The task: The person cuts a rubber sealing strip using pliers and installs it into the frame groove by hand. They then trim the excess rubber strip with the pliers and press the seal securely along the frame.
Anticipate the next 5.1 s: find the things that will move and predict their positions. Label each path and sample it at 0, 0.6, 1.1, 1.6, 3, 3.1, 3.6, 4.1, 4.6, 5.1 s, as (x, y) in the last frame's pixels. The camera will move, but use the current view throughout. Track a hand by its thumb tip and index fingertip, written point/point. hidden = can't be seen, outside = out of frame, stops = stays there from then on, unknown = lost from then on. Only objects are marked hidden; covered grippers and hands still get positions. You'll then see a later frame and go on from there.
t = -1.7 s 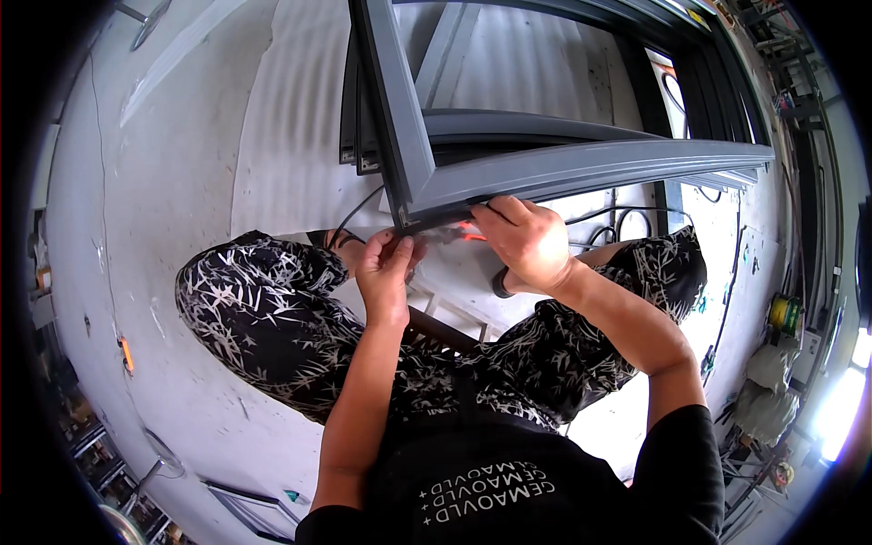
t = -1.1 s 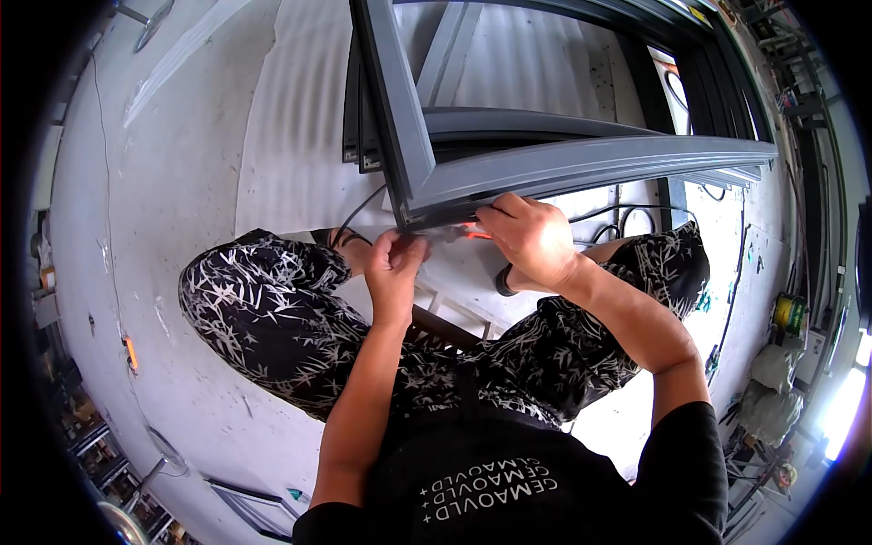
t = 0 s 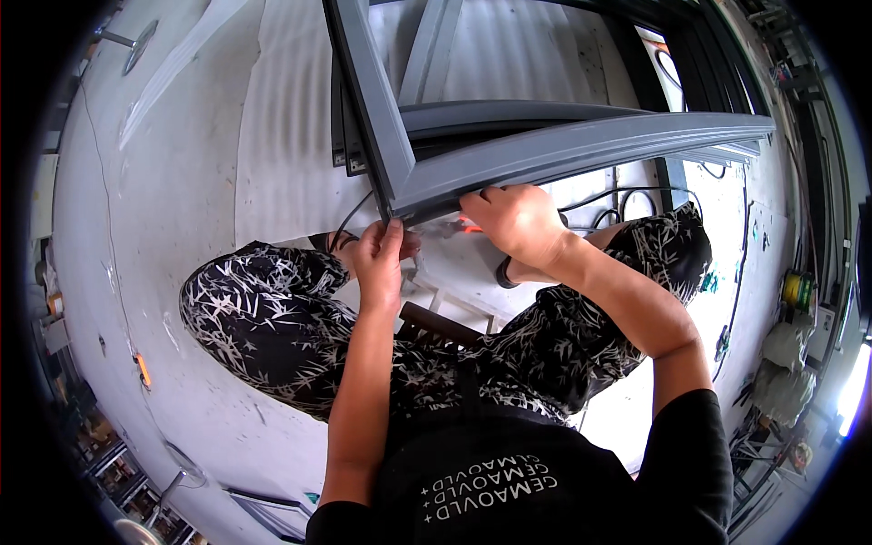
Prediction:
black rubber sealing strip: (444, 211) (441, 210) (442, 211) (440, 212) (440, 208) (441, 207) (443, 204) (538, 172) (588, 169) (609, 163)
left hand: (395, 219)/(403, 228) (402, 218)/(409, 220) (406, 220)/(410, 223) (410, 219)/(409, 223) (395, 218)/(412, 213) (390, 221)/(406, 218) (425, 219)/(430, 215) (423, 207)/(430, 207) (453, 203)/(461, 200) (483, 195)/(486, 189)
right hand: (484, 218)/(476, 207) (483, 221)/(463, 208) (483, 223)/(463, 207) (482, 224)/(463, 210) (481, 223)/(462, 208) (482, 222)/(462, 206) (480, 219)/(467, 206) (603, 181)/(598, 158) (666, 168)/(671, 167) (670, 163)/(675, 160)

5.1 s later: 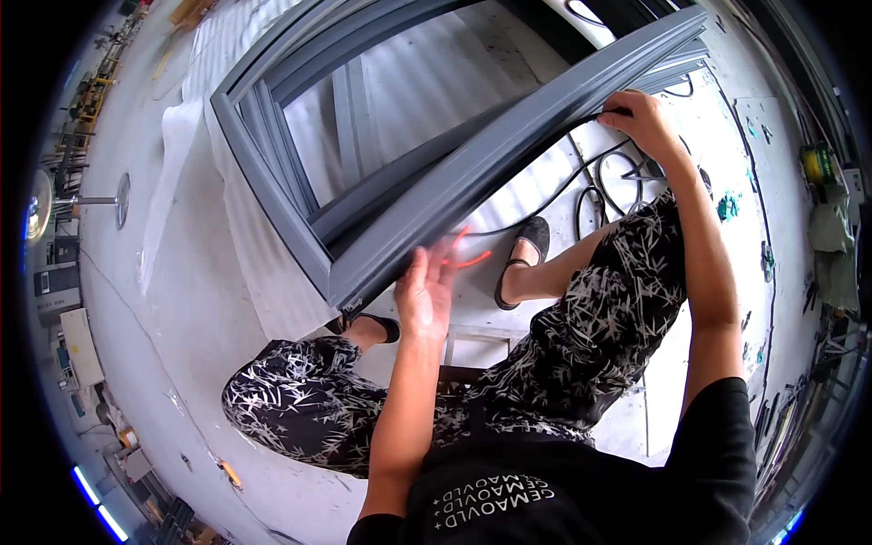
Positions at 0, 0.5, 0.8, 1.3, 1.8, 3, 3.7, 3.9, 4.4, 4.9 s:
grey aluminium window frame: (484, 157) (481, 152) (484, 153) (487, 155) (514, 146) (455, 81) (386, 85) (405, 82) (431, 91) (452, 95)
black rubber sealing strip: (531, 155) (530, 153) (532, 151) (535, 153) (564, 119) (527, 121) (448, 72) (478, 96) (494, 115) (510, 117)
left hand: (419, 247)/(428, 237) (439, 225)/(446, 218) (452, 217)/(457, 209) (476, 202)/(482, 198) (433, 234)/(420, 210) (210, 177)/(222, 188) (223, 148)/(233, 154) (228, 139)/(240, 147) (244, 142)/(252, 151) (259, 140)/(254, 155)
right hand: (603, 118)/(609, 111) (598, 117)/(605, 111) (596, 117)/(602, 112) (597, 121)/(605, 115) (577, 64)/(581, 51) (388, 50)/(420, 60) (605, 113)/(560, 60) (698, 141)/(684, 93) (712, 157)/(701, 114) (714, 169)/(707, 127)

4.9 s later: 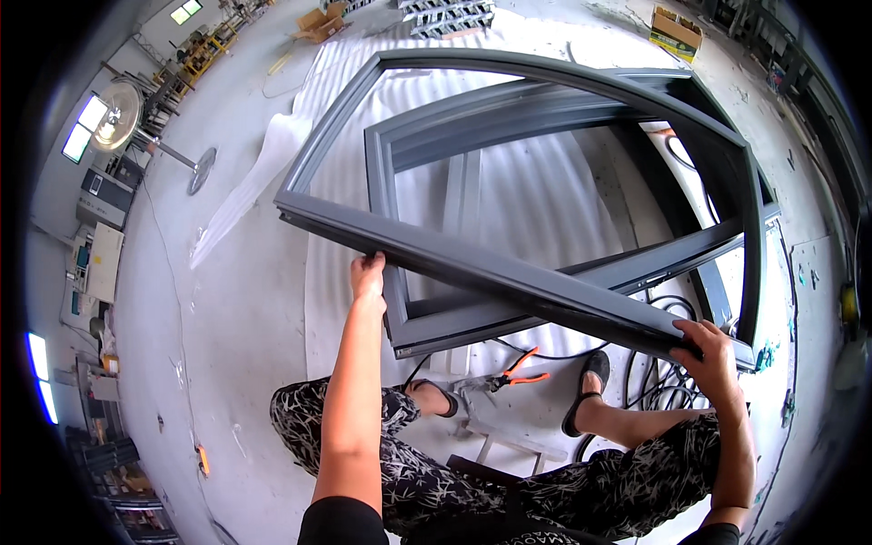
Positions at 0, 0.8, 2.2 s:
grey aluminium window frame: (507, 279) (534, 287) (549, 294)
black rubber sealing strip: (538, 302) (558, 307) (564, 314)
left hand: (381, 250)/(375, 256) (397, 255)/(376, 252) (448, 299)/(451, 280)

